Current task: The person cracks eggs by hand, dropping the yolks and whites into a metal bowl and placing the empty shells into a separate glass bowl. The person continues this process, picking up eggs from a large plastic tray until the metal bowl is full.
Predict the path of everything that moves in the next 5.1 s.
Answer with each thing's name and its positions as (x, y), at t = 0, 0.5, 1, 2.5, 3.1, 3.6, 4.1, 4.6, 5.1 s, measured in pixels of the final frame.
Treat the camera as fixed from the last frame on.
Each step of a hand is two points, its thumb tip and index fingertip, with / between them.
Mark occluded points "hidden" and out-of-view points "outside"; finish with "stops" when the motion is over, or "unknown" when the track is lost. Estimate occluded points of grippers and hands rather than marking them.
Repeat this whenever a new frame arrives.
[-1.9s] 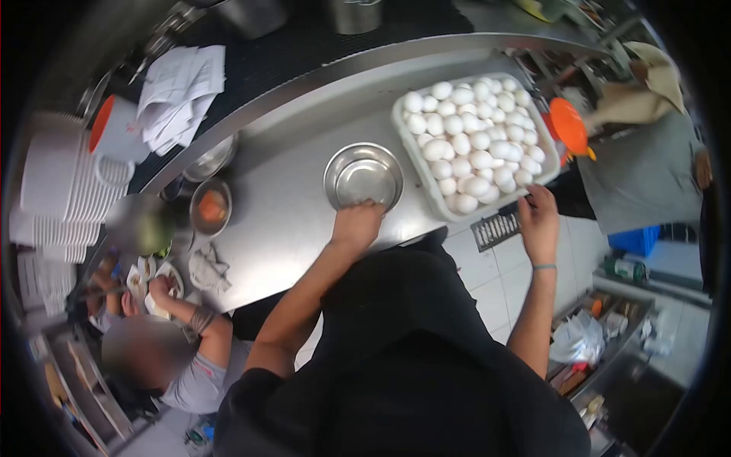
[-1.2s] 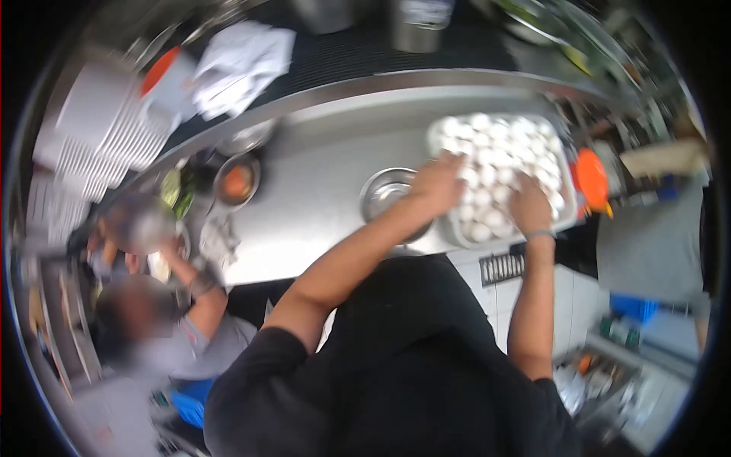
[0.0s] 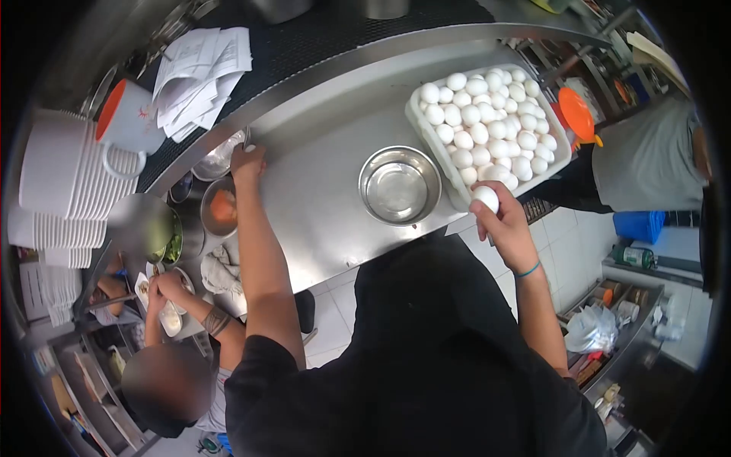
wide shiny mixing bowl: (220, 155) (302, 139) (322, 137) stops
white egg: (484, 200) (464, 185) (429, 165) (386, 186) (390, 182) (322, 128) (309, 144) stops
white egg: (249, 149) (331, 170) (348, 170) (357, 195) (375, 193) (311, 153) (355, 183) (387, 180) (391, 181)
white egg: hidden hidden hidden hidden hidden hidden (472, 108) (401, 172) (415, 177)
left hand: (261, 148)/(250, 146) (342, 174)/(326, 164) (363, 181)/(349, 161) (395, 196)/(389, 178) (391, 194)/(386, 171) (326, 144)/(306, 120) (361, 188)/(348, 172) (403, 184)/(388, 162) (398, 191)/(388, 163)
right hand: (472, 203)/(472, 191) (457, 192)/(455, 170) (428, 176)/(431, 154) (401, 197)/(397, 178) (409, 186)/(396, 168) (366, 128)/(356, 114) (468, 123)/(465, 104) (399, 186)/(401, 158) (398, 183)/(396, 174)

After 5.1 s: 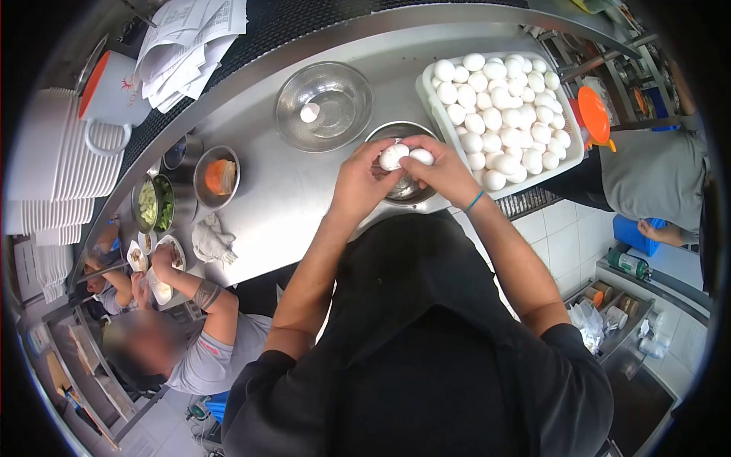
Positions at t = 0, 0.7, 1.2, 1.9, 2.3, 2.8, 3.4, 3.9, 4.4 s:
white egg: (394, 157) (398, 156) (382, 130) (335, 96) stops
white egg: (420, 158) (426, 160) (410, 140) (532, 122) (507, 137) (420, 147) (392, 157) stops
white egg: hidden hidden hidden (478, 142) (477, 138) (398, 157) (367, 168) (375, 167) (375, 167)
left hand: (401, 171)/(392, 140) (395, 171)/(394, 146) (382, 146)/(378, 117) (469, 159)/(477, 131) (475, 151)/(479, 128) (409, 168)/(399, 141) (391, 173)/(388, 152) (395, 168)/(390, 152) (397, 166)/(391, 154)
right hand: (401, 162)/(400, 152) (412, 162)/(406, 143) (400, 138)/(388, 117) (531, 117)/(530, 107) (509, 144)/(517, 121) (418, 160)/(431, 129) (397, 164)/(391, 151) stops

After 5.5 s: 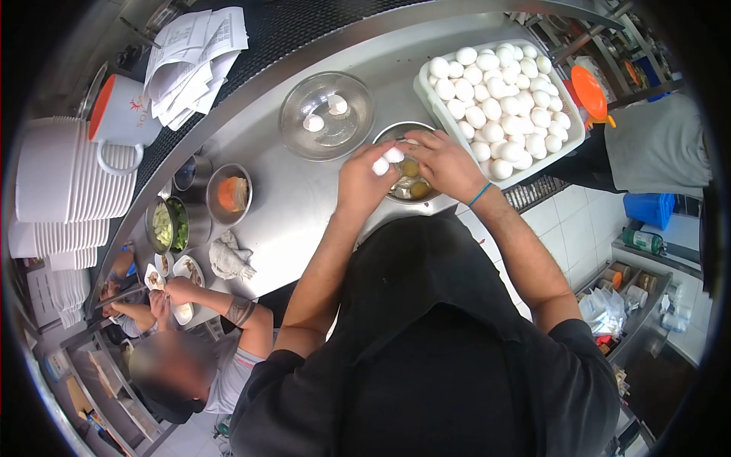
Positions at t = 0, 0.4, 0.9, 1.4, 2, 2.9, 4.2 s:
white egg: (395, 153) (370, 127) (322, 120) (322, 120) (322, 120) (322, 120) hidden
white egg: (380, 166) (356, 145) (310, 155) (383, 145) (399, 150) (404, 155) (320, 120)
white egg: hidden hidden hidden (472, 77) (408, 145) (425, 154) (379, 127)
left hand: (392, 165)/(393, 142) (369, 141)/(364, 114) (324, 149)/(314, 145) (390, 153)/(372, 134) (409, 159)/(395, 135) (403, 166)/(399, 143) (331, 127)/(313, 107)
right hand: (423, 163)/(400, 144) (399, 136)/(372, 115) (457, 91)/(457, 84) (456, 93)/(471, 77) (405, 162)/(408, 135) (407, 159)/(406, 149) (364, 136)/(367, 100)

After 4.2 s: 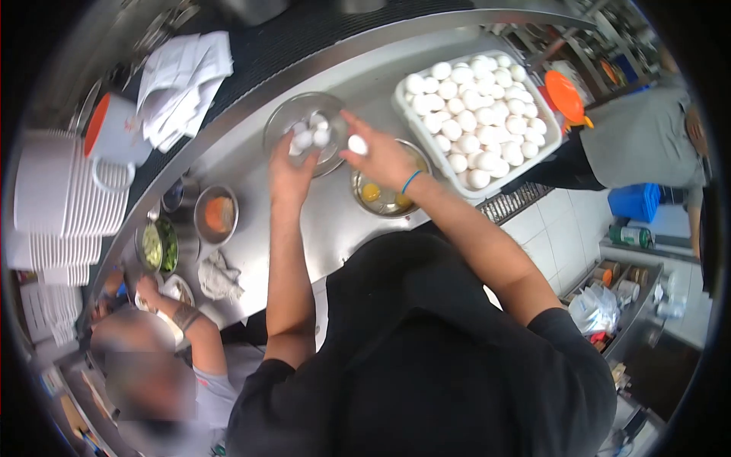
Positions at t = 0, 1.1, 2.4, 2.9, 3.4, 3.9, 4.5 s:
white egg: (302, 141) (322, 147) stops
white egg: (358, 145) (462, 148) (402, 169) (400, 173) (402, 171) (401, 171) (410, 168)
white egg: hidden (426, 108) (378, 167) stops
left hand: (312, 147)/(294, 128) (424, 121)/(424, 99) (380, 179)/(378, 155) (384, 179)/(377, 165) (384, 177)/(377, 162) (380, 180)/(375, 166) (378, 181)/(379, 164)
right hand: (343, 154)/(345, 119) (453, 153)/(461, 136) (386, 172)/(386, 159) (386, 175)/(386, 161) (388, 172)/(387, 158) (388, 173)/(386, 161) (397, 174)/(390, 161)

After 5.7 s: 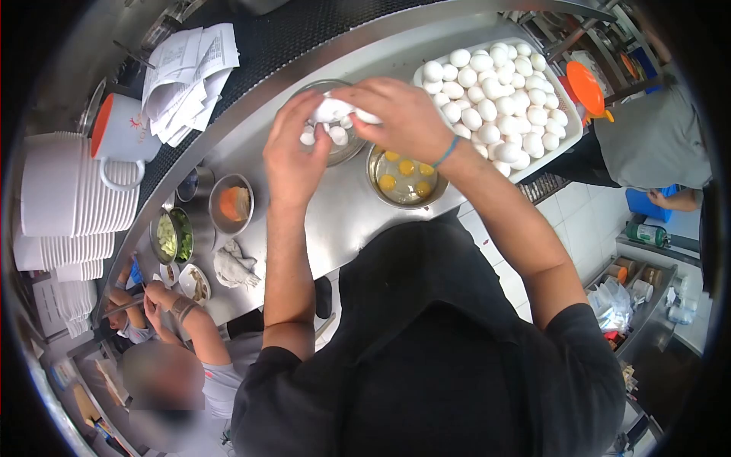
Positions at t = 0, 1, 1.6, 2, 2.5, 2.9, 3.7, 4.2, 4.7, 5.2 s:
white egg: (368, 115) (483, 132) (445, 119) (425, 143) (424, 160) (421, 162) (428, 155) (386, 139) (468, 154) (500, 103)
white egg: (433, 72) (435, 71) (412, 136) (395, 157) (400, 158) (399, 160) (382, 161) (327, 136) hidden hidden
white egg: hidden hidden (433, 84) (433, 84) (433, 84) (433, 84) (433, 84) (433, 84) (434, 87) (442, 111)
left hand: (320, 125)/(320, 96) (444, 81)/(424, 61) (420, 151)/(413, 121) (400, 172)/(397, 142) (402, 171)/(397, 149) (404, 169)/(395, 152) (384, 170)/(378, 148) (338, 140)/(324, 119) (458, 123)/(456, 105) (457, 123)/(436, 102)
right hand: (353, 116)/(333, 93) (476, 130)/(481, 121) (430, 133)/(448, 97) (415, 145)/(416, 133) (407, 165)/(406, 151) (406, 165)/(405, 149) (420, 157)/(412, 135) (371, 146)/(375, 109) (461, 158)/(466, 142) (486, 113)/(504, 82)

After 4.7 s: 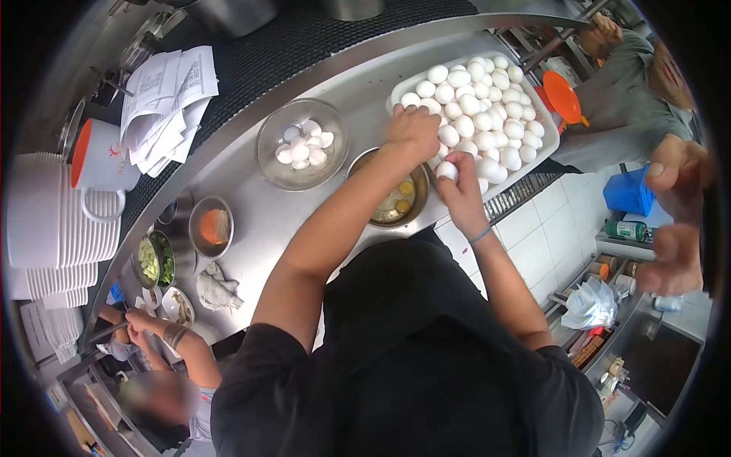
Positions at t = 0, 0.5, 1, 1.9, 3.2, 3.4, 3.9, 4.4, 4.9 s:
white egg: (447, 173) (479, 125) (420, 144) (408, 179) (349, 151) (381, 157) (450, 179) (468, 140) (402, 159)
white egg: (411, 105) (420, 130) (388, 161) (388, 175) (292, 155) hidden hidden hidden hidden
white egg: hidden hidden hidden hidden hidden hidden (440, 73) (423, 101) (376, 168)
left hand: (436, 140)/(434, 122) (435, 143)/(414, 123) (401, 171)/(383, 152) (388, 182)/(382, 167) (299, 159)/(284, 138) (329, 156)/(317, 134) (445, 82)/(430, 64) (432, 113)/(422, 93) (383, 178)/(374, 156)
right hand: (439, 177)/(444, 161) (465, 135)/(483, 103) (415, 149)/(417, 131) (395, 181)/(396, 167) (339, 159)/(333, 116) (366, 162)/(371, 128) (439, 177)/(450, 163) (460, 152)/(468, 122) (395, 168)/(401, 141)

